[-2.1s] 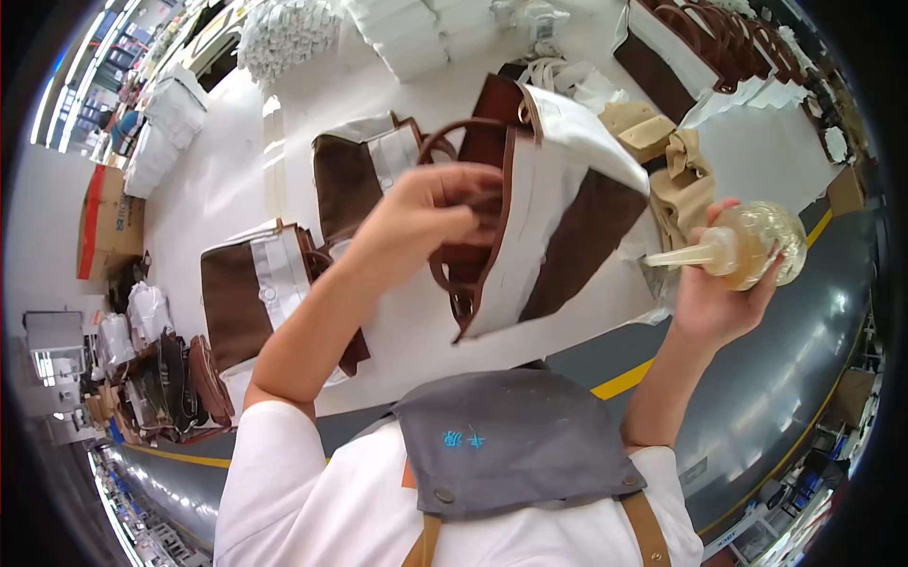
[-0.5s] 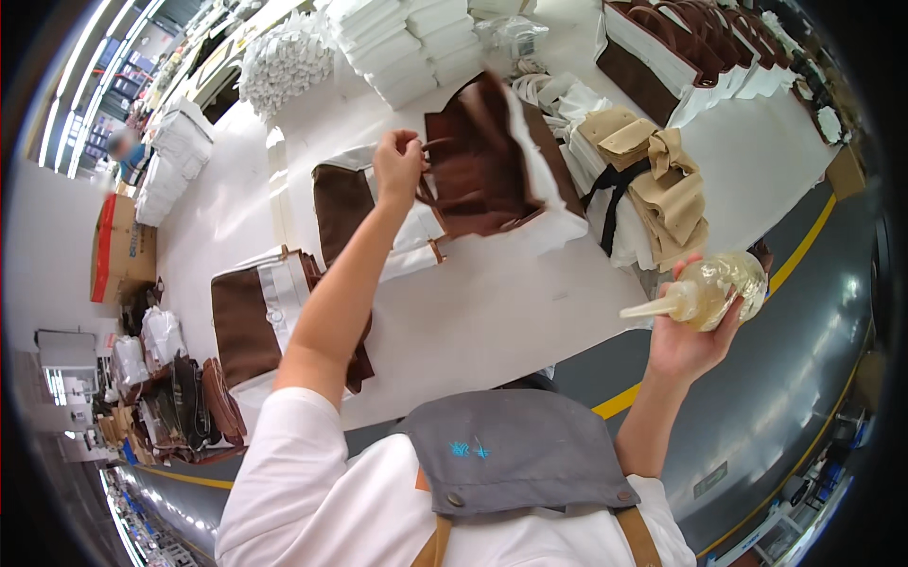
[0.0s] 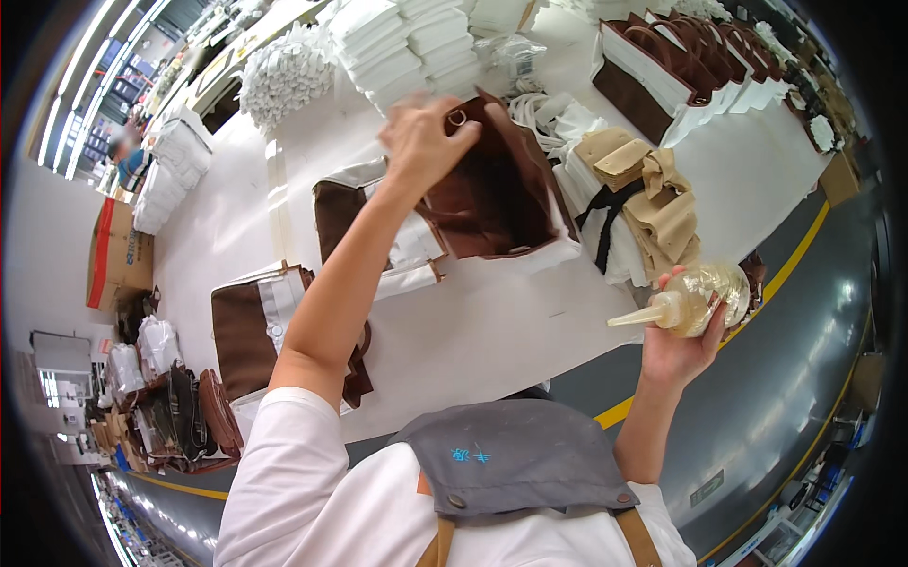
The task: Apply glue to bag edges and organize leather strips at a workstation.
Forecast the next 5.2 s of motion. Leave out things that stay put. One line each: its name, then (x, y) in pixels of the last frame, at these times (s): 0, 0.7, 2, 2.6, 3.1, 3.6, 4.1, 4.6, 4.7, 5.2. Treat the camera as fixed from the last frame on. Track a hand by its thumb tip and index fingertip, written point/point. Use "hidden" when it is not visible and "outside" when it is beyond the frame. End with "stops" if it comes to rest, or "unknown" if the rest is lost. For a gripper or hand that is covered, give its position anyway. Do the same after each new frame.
clear glue squeeze bottle: (698, 301) (727, 369) (787, 363) (738, 305) (652, 276) (532, 278) (554, 277) (538, 275) (534, 274) (523, 286)
brown and white tote bag: (494, 184) (546, 185) (772, 168) (767, 156) stops
brown and white tote bag: (366, 227) (366, 227) (366, 227) (371, 228) (370, 294) (431, 251) (442, 249) (433, 245) stops
left hand: (477, 131)/(456, 100) (582, 115)/(559, 90) (784, 122)/(775, 112) (444, 217)/(427, 204) (443, 219)/(449, 209) (437, 300)/(439, 292) (426, 287)/(430, 308) (418, 285)/(423, 312) (416, 285)/(420, 312) (409, 286)/(417, 306)
right hand: (724, 309)/(708, 272) (745, 385)/(744, 348) (796, 375)/(793, 350) (758, 315)/(738, 277) (681, 283)/(650, 244) (567, 263)/(536, 250) (575, 277)/(565, 249) (538, 282)/(537, 244) (533, 283)/(534, 242) (528, 302)/(538, 237)

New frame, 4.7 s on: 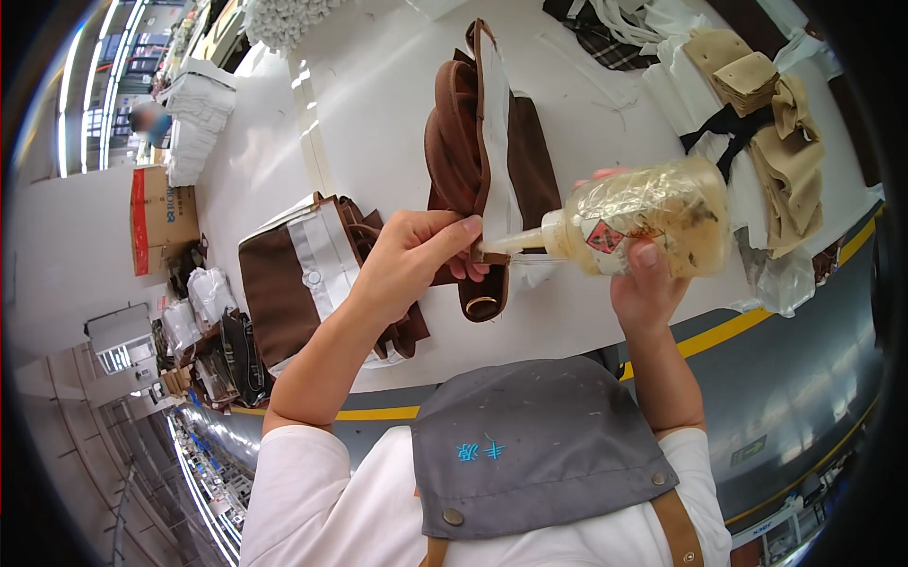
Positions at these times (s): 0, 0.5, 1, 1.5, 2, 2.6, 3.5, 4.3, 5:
clear glue squeeze bottle: (640, 221) (627, 244) (631, 252) (618, 241) (620, 224) (655, 164) (671, 174) (667, 206) (614, 259)
brown and white tote bag: (494, 170) (490, 166) (489, 171) (482, 166) (478, 167) (416, 223) (431, 200) (432, 196) (383, 211)
left hand: (474, 222)/(481, 255) (465, 224)/(477, 247) (447, 225)/(462, 243) (428, 222)/(455, 240) (421, 220)/(450, 229) (376, 215)/(420, 216) (461, 263)/(482, 245) (447, 251)/(473, 215) (423, 199)/(450, 185)
right hand: (640, 240)/(638, 170) (636, 283)/(647, 166) (626, 291)/(644, 183) (619, 268)/(613, 201) (631, 229)/(620, 186) (667, 173)/(672, 112) (700, 188)/(678, 122) (682, 234)/(663, 130) (595, 323)/(609, 175)

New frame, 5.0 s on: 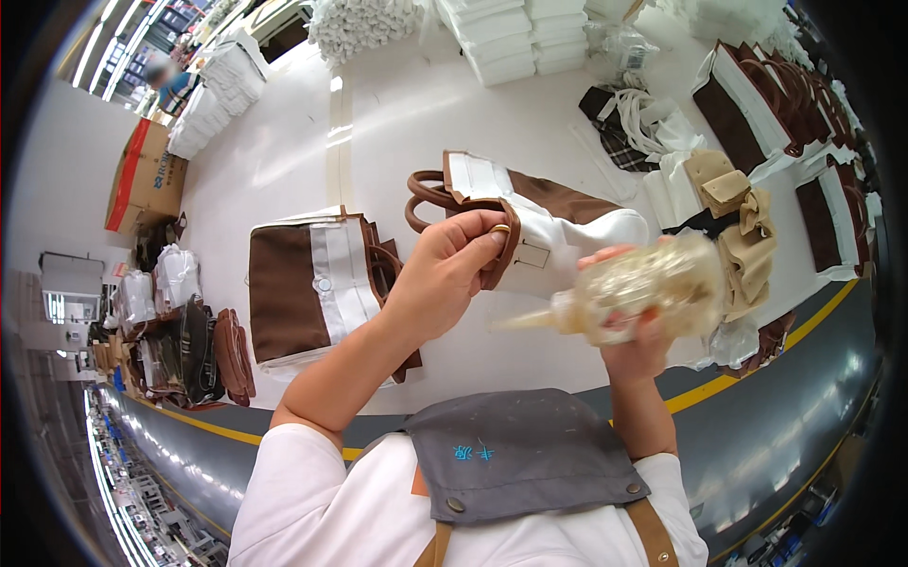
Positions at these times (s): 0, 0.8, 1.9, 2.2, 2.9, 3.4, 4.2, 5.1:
clear glue squeeze bottle: (641, 292) (726, 247) (699, 201) (715, 224) (711, 281) (721, 297) (719, 281) (723, 302)
brown and white tote bag: (532, 224) (593, 232) (584, 215) (573, 220) (586, 255) (579, 262) (572, 255) (578, 252)
left hand: (498, 232)/(518, 227) (556, 160)/(575, 159) (570, 194)/(576, 172) (590, 154)/(580, 131) (534, 289)/(528, 277) (554, 295)/(563, 270) (550, 289)/(563, 273) (564, 290)/(570, 279)
right hand: (630, 330)/(641, 242) (744, 274)/(730, 196) (723, 208)/(705, 177) (741, 239)/(725, 201) (743, 295)/(714, 240) (743, 319)/(729, 261) (734, 306)/(720, 236) (731, 326)/(734, 250)

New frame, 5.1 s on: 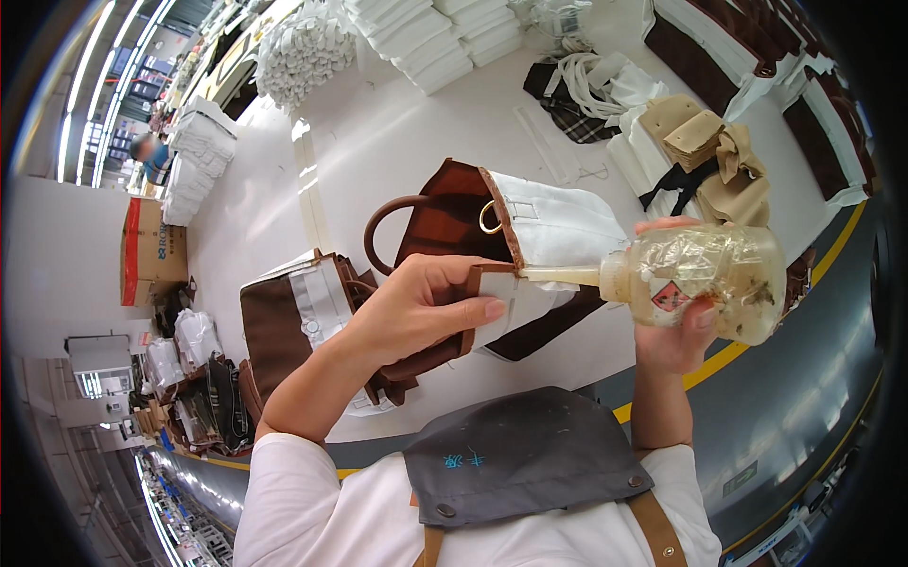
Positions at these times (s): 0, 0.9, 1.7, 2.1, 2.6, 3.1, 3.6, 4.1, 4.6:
clear glue squeeze bottle: (695, 279) (681, 299) (741, 254) (685, 281) (581, 289) (616, 308) (637, 325) (644, 351) (630, 361)
brown and white tote bag: (514, 258) (511, 261) (513, 257) (473, 281) (474, 260) (483, 252) (484, 252) stops
left hand: (501, 303)/(514, 287) (506, 300)/(514, 297) (486, 300)/(498, 287) (434, 251)/(452, 241) (484, 324)/(467, 300) (502, 301)/(490, 317) (508, 299)/(494, 323) (504, 296)/(494, 322) (501, 297)/(486, 323)
right hand: (705, 310)/(703, 210) (685, 349)/(726, 225) (782, 257)/(752, 185) (713, 279)/(679, 244) (604, 278)/(572, 269) (647, 309)/(610, 278) (643, 347)/(641, 279) (641, 384)/(659, 291) (597, 394)/(647, 310)

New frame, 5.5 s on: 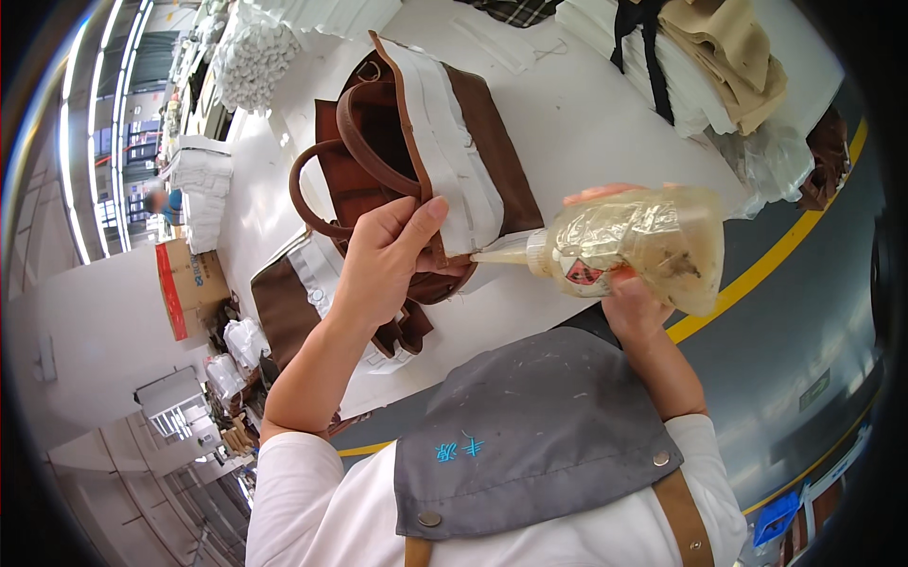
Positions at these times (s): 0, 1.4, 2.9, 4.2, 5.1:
clear glue squeeze bottle: (630, 247) (616, 79) (493, 141) outside outside
brown and white tote bag: (433, 163) (376, 214) (373, 166) (385, 98) (383, 101)
left hand: (434, 197)/(434, 240) (347, 193)/(392, 182) (383, 183)/(395, 128) (401, 136)/(399, 160) (403, 136)/(419, 118)
right hand: (625, 284)/(652, 163) (667, 96)/(573, 6) (473, 266)/(496, 5) outside outside

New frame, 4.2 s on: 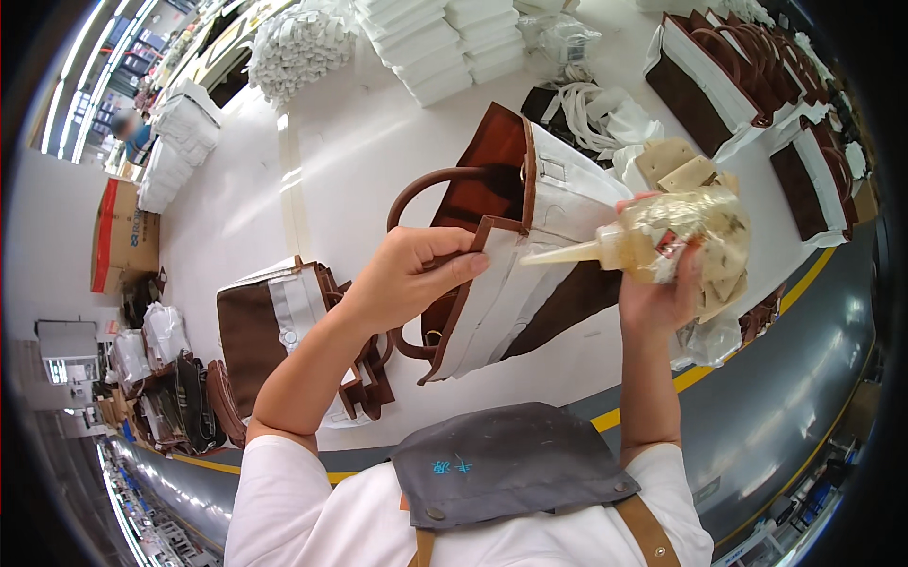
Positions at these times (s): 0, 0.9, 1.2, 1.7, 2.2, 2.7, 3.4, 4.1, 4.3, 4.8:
clear glue squeeze bottle: (672, 237) (681, 268) (678, 276) (679, 271) (676, 260) (694, 253) (806, 475) (798, 463) (800, 453) (812, 387)
brown and white tote bag: (518, 248) (515, 255) (514, 254) (514, 252) (514, 252) (518, 248) (513, 194) (770, 198) (769, 193) (784, 196)
left hand: (482, 260)/(465, 274) (488, 264)/(499, 250) (491, 264)/(502, 249) (493, 263)/(506, 249) (493, 261)/(502, 249) (483, 272)/(495, 254) (381, 222)/(416, 184) (818, 154)/(816, 154) (814, 157)/(810, 154) (739, 252)/(756, 231)
right hand: (706, 253)/(677, 193) (686, 294)/(690, 190) (680, 313)/(699, 198) (674, 297)/(682, 197) (685, 290)/(688, 202) (722, 271)/(709, 206) (809, 484)/(822, 456) (800, 474)/(808, 452) (803, 464)/(809, 443) (821, 397)/(818, 363)

